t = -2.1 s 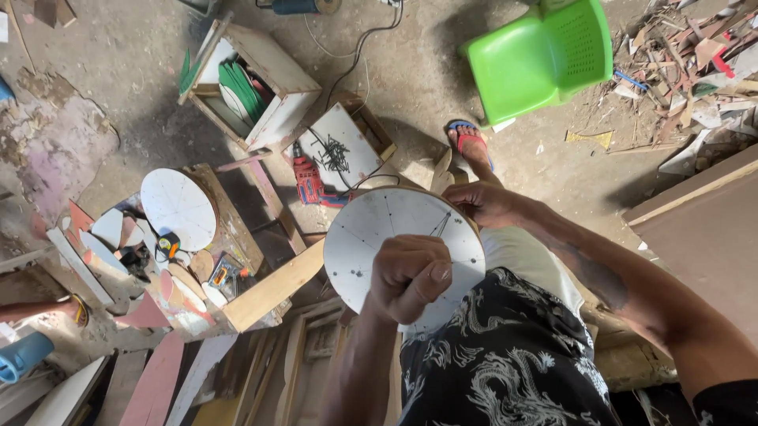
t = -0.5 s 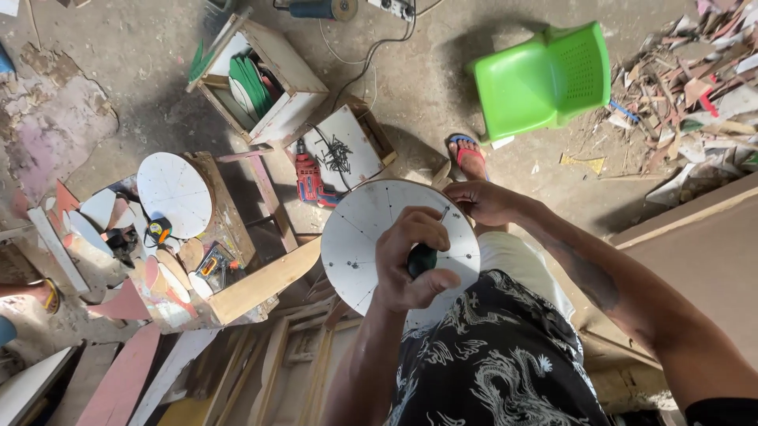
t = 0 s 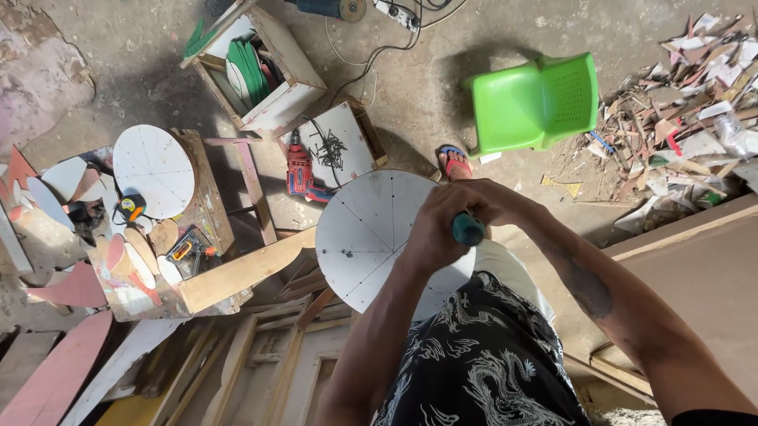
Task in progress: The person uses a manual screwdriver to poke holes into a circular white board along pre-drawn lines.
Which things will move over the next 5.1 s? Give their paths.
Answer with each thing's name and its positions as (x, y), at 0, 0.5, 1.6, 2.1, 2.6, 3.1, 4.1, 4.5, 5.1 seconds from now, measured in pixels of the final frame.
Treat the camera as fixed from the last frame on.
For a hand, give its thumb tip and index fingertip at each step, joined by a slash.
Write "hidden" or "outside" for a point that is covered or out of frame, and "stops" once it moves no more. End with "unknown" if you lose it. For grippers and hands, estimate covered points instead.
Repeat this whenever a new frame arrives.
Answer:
left hand: (494, 214)/(486, 208) (476, 213)/(471, 209) (408, 177)/(387, 170) (413, 179)/(391, 172) (414, 178)/(391, 170) (404, 177)/(389, 170) stops
right hand: (454, 211)/(446, 207) (507, 184)/(484, 158) (485, 243)/(491, 227) (444, 239)/(473, 216) (469, 223)/(507, 226) (489, 238)/(483, 227) (504, 242)/(489, 220) (471, 248)/(478, 210) (455, 215)/(484, 229)

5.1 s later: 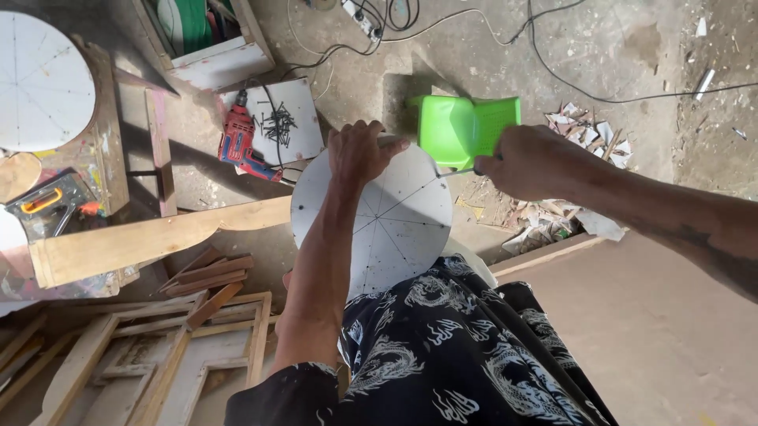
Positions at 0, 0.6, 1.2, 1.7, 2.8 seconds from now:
screwdriver with teal and black handle: (481, 169) (483, 170) (477, 181) (502, 183) (457, 106)
left hand: (404, 140)/(381, 133) (403, 140)/(380, 135) (406, 141)/(382, 134) (405, 139)/(382, 132) (416, 148)/(399, 138)
right hand: (487, 159)/(505, 178) (503, 164)/(521, 156) (477, 186)/(491, 176) (503, 190)/(516, 166) (455, 133)/(451, 127)

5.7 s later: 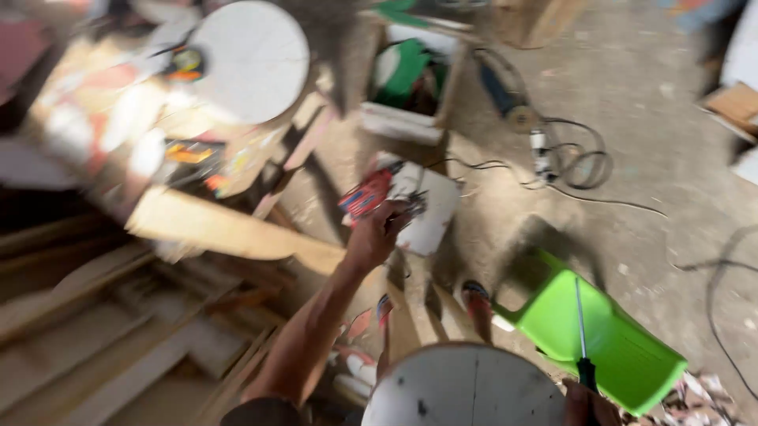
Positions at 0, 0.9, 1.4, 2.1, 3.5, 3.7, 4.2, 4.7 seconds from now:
screwdriver with teal and black handle: (585, 361) (512, 324) (512, 331) (511, 331) outside outside (484, 414) outside
small black screw: hidden outside (464, 419) outside hidden hidden hidden hidden
left hand: (406, 218)/(404, 213) outside/(447, 411) (473, 414)/(470, 407) outside outside outside/(503, 423) outside/(509, 415) outside
right hand: (575, 390)/(564, 382) (490, 351)/(504, 330) (489, 361)/(498, 342) (492, 356)/(499, 341) outside/(512, 420) outside/(506, 408) outside/(513, 398) outside/(503, 415)

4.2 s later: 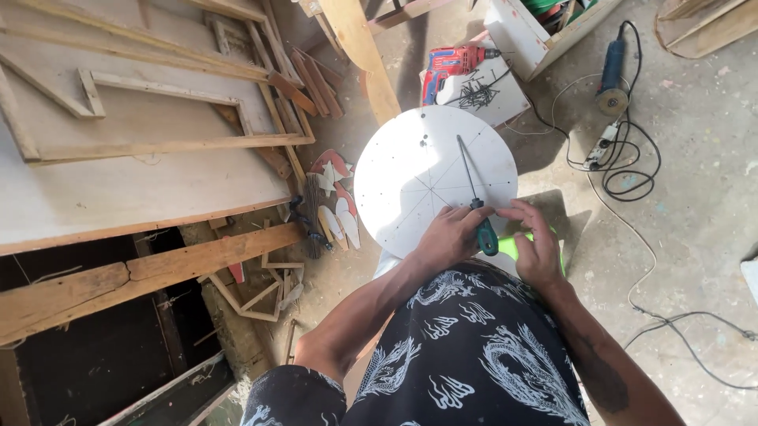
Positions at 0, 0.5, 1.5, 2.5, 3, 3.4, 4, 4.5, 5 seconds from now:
screwdriver with teal and black handle: (477, 206) (476, 208) (433, 191) (463, 213) (463, 231) (462, 235) (443, 225) (461, 216) (473, 229)
left hand: (484, 237)/(497, 208) (484, 243)/(496, 212) (446, 205)/(442, 179) (463, 233)/(466, 205) (436, 256)/(450, 230) (429, 261)/(452, 239) (472, 238)/(473, 227) (480, 222)/(482, 210) (501, 242)/(488, 221)
right hand: (519, 235)/(507, 199) (481, 236)/(486, 221) (473, 226)/(477, 226) (470, 222)/(474, 221) (478, 223)/(481, 233) (480, 220)/(481, 232) (469, 226)/(474, 225) (468, 226)/(476, 226) (474, 227)/(477, 231)

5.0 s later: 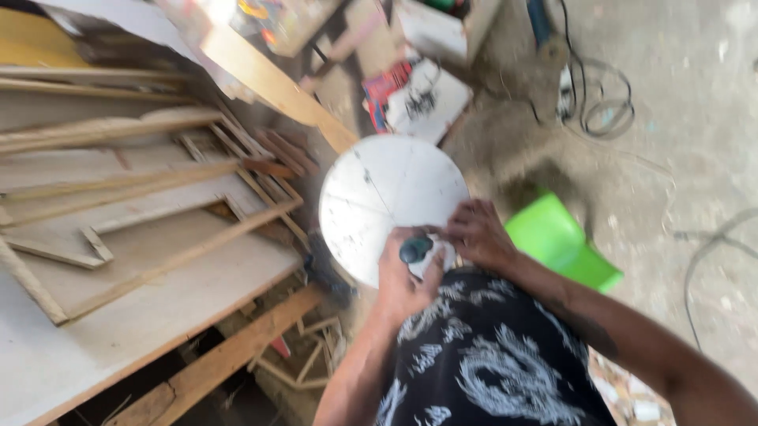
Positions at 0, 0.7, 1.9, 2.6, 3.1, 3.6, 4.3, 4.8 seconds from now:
screwdriver with teal and black handle: (416, 248) (423, 244) (422, 251) (428, 249) (436, 253) hidden hidden (435, 250)
left hand: (445, 250)/(426, 236) (449, 240)/(433, 225) (433, 253)/(431, 235) (438, 249)/(435, 226) (452, 246)/(444, 234) (447, 262)/(463, 242) (454, 257)/(462, 242) (464, 258)/(445, 238)
right hand: (441, 235)/(445, 238) (450, 237)/(455, 234) (440, 235)/(440, 231) (445, 236)/(436, 230) (433, 238)/(428, 195) (427, 234)/(428, 195) (424, 236)/(429, 195) (456, 252)/(443, 185)

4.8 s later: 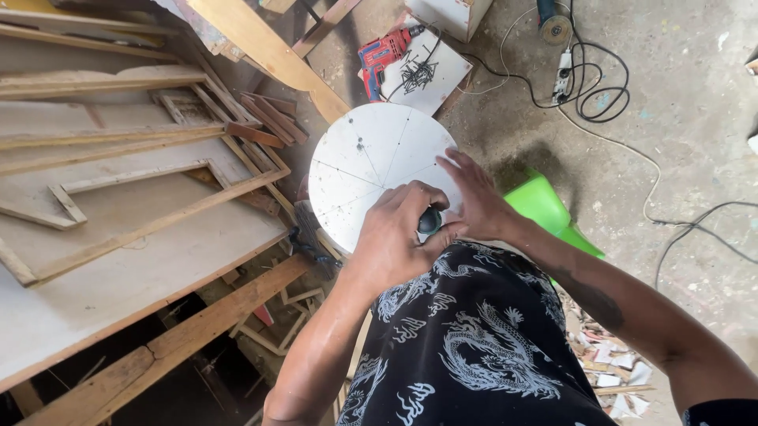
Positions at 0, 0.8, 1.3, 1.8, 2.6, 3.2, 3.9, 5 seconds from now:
screwdriver with teal and black handle: (429, 221) (437, 209) (423, 229) (415, 232) (418, 235) (420, 227) (409, 235) (407, 239)
left hand: (457, 231)/(439, 209) (453, 221)/(449, 207) (428, 236)/(416, 194) (440, 210)/(436, 205) (440, 208)/(437, 203) stops
right hand: (446, 228)/(437, 158) (434, 248)/(420, 169) (432, 239)/(430, 223) (431, 246)/(429, 231) (425, 251)/(435, 234) (421, 238)/(436, 217) (411, 249)/(422, 225) (410, 257)/(403, 220)

